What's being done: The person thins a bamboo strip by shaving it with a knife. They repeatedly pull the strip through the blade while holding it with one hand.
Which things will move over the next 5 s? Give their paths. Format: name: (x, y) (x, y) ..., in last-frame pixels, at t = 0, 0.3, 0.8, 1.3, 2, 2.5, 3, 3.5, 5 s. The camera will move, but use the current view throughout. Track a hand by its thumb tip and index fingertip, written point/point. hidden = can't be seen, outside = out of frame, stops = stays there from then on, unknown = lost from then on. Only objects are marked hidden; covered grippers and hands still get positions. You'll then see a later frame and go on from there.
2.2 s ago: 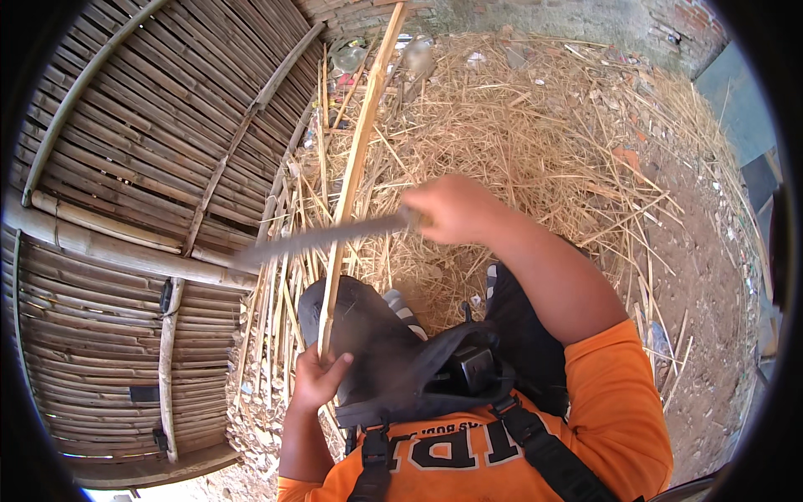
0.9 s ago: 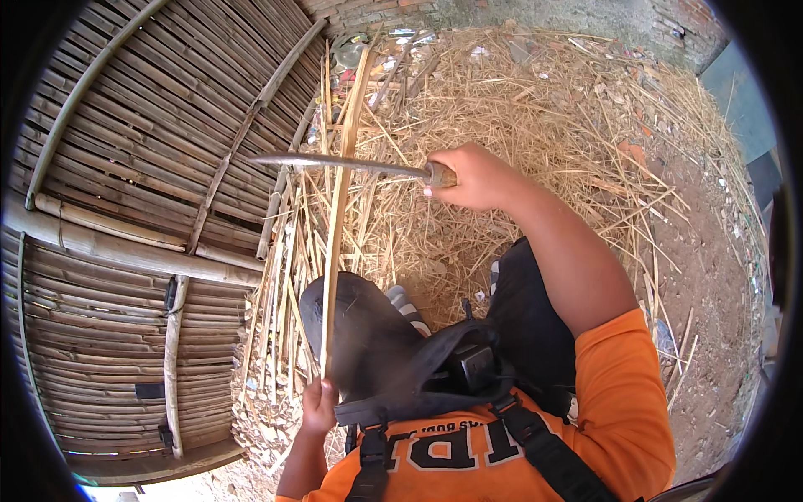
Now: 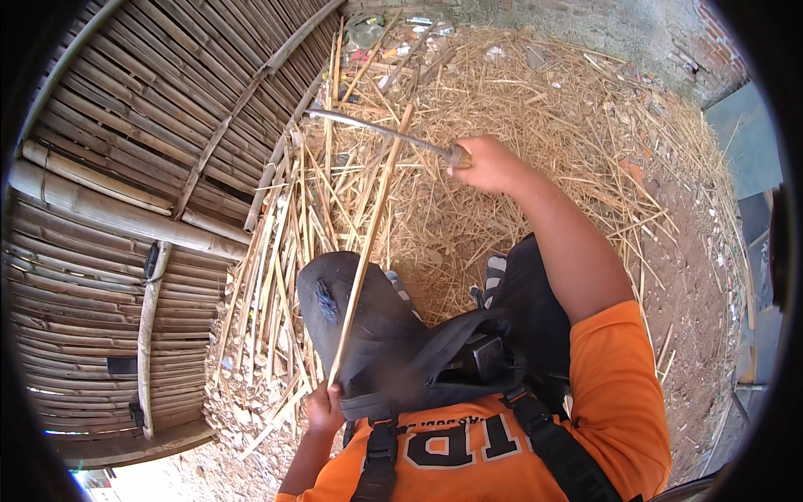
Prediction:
long pale bamboo strip: (369, 241) (377, 245) (376, 245) (368, 242) (362, 243) (355, 243) (352, 243) (363, 247) (355, 241)
curved knife with wooden handle: (391, 133) (360, 272) (362, 277) (355, 296) (374, 170) (363, 225) (369, 205) (367, 192) (362, 259)
right hand: (450, 174)/(453, 167) (424, 227)/(430, 223) (435, 242)/(426, 234) (424, 255)/(413, 253) (436, 196)/(436, 186) (429, 226)/(431, 218) (430, 217)/(434, 211) (428, 217)/(430, 207) (422, 246)/(424, 236)

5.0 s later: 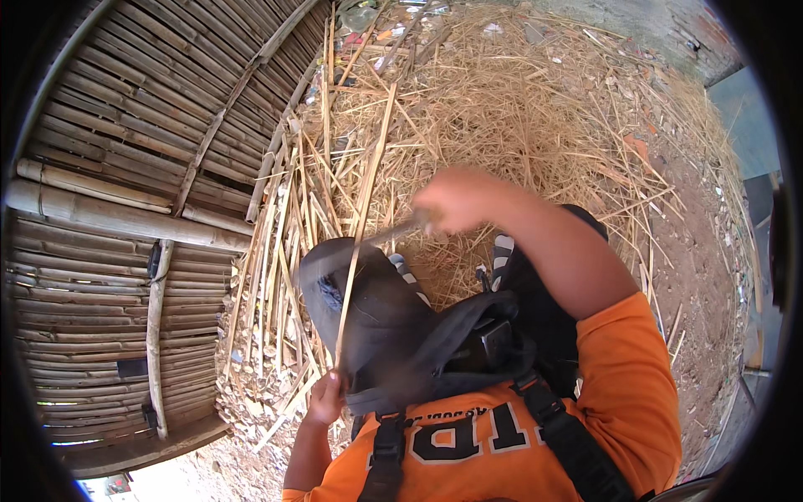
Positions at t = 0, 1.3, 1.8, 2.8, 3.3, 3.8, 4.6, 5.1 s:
curved knife with wooden handle: (366, 243) (378, 152) (394, 126) (384, 127) (387, 196) (371, 274) (397, 112) (399, 107)
left hand: (332, 371)/(346, 386) (344, 370)/(342, 377) (346, 367)/(337, 377) stops
right hand: (428, 228)/(430, 217) (439, 187)/(439, 172) (442, 169)/(444, 157) (439, 171)/(444, 161) (441, 203)/(439, 191) (433, 246)/(433, 231) (451, 159)/(459, 149) (451, 153)/(453, 143)

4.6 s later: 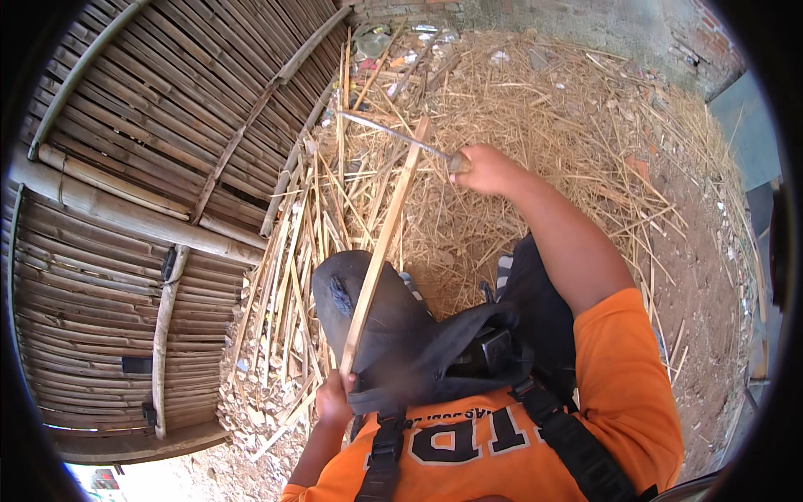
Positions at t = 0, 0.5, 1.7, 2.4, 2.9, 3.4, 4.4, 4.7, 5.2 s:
curved knife with wooden handle: (404, 137) (407, 132) (369, 226) (390, 243) (382, 269) (381, 270) (377, 267) (404, 153) (407, 136)
right hand: (454, 180)/(461, 172) (453, 175)/(456, 166) (436, 225)/(429, 220) (444, 237)/(440, 227) (434, 250)/(434, 239) (440, 246)/(438, 235) (440, 242)/(442, 235) (454, 186)/(460, 180) (458, 181)/(460, 168)

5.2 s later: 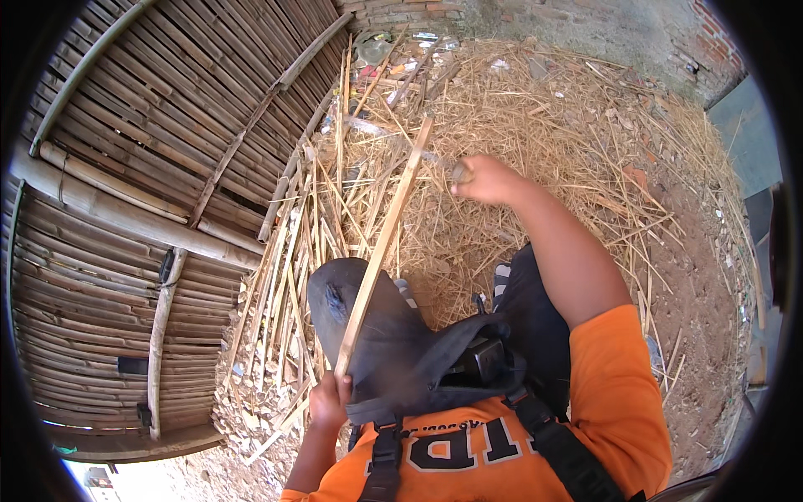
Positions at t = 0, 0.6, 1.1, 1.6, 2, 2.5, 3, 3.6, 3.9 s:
curved knife with wooden handle: (406, 146) (383, 189) (386, 189) (402, 165) (422, 128) (418, 136) (406, 176) (393, 166) (390, 207)
right hand: (456, 191)/(459, 178) (443, 220)/(440, 207) (444, 215)/(445, 206) (453, 201)/(456, 193) (460, 180)/(464, 176) (461, 179)/(466, 174) (465, 198)/(467, 193) (448, 207)/(450, 202) (446, 221)/(445, 211)

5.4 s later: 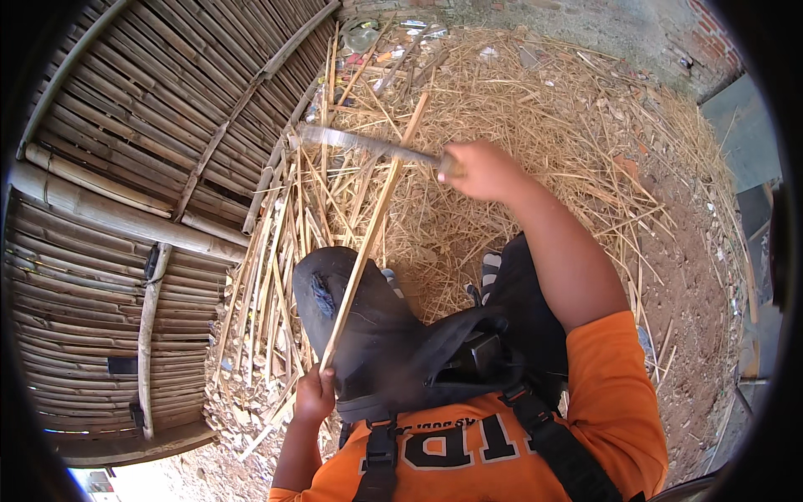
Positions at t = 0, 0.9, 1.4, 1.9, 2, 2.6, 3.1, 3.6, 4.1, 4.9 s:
curved knife with wooden handle: (380, 147) (379, 147) (376, 156) (373, 171) (353, 241) (363, 197) (348, 258) (352, 279) (352, 274) (382, 139)
right hand: (441, 184)/(449, 173) (438, 185)/(444, 173) (438, 190)/(442, 182) (440, 192)/(440, 186) (426, 220)/(421, 215) (434, 197)/(428, 195) (425, 227)/(421, 218) (423, 237)/(427, 225) (427, 237)/(422, 227) (430, 177)/(434, 170)

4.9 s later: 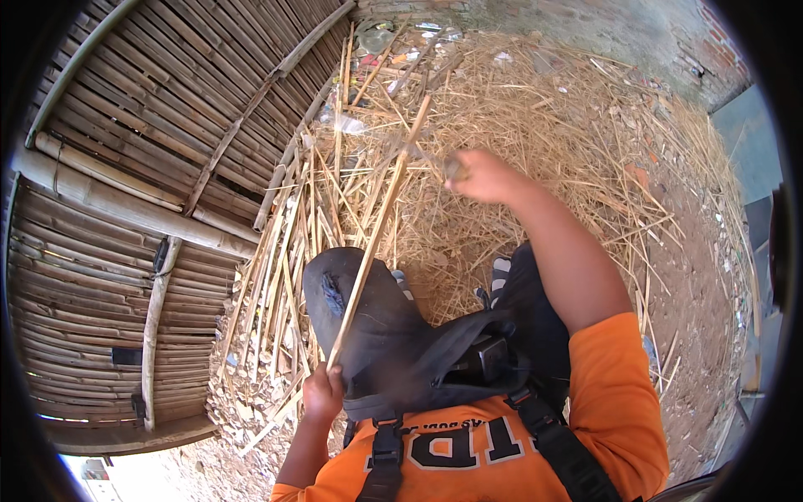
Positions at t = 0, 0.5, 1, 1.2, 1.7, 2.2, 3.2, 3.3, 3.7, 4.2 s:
long pale bamboo strip: (378, 230) (382, 228) (380, 230) (376, 229) (373, 233) (376, 227) (367, 231) (369, 231) (372, 231) (337, 222)
curved knife with wooden handle: (399, 142) (413, 114) (410, 119) (355, 263) (355, 268) (419, 128) (367, 224) (394, 174) (373, 224) (486, 107)
left hand: (336, 365)/(332, 374) (338, 364)/(335, 370) (336, 364)/(333, 371) (336, 366)/(332, 373) (332, 366)/(329, 373) (334, 366)/(335, 376) (328, 371)/(332, 382) (333, 368)/(330, 374) (331, 366)/(328, 376) (315, 372)/(314, 375)
right hand: (445, 182)/(449, 175) (460, 166)/(463, 160) (457, 172)/(458, 166) (428, 240)/(426, 230) (428, 242)/(425, 235) (471, 179)/(475, 177) (443, 220)/(435, 210) (457, 224)/(451, 215) (452, 214)/(448, 202) (506, 161)/(515, 147)

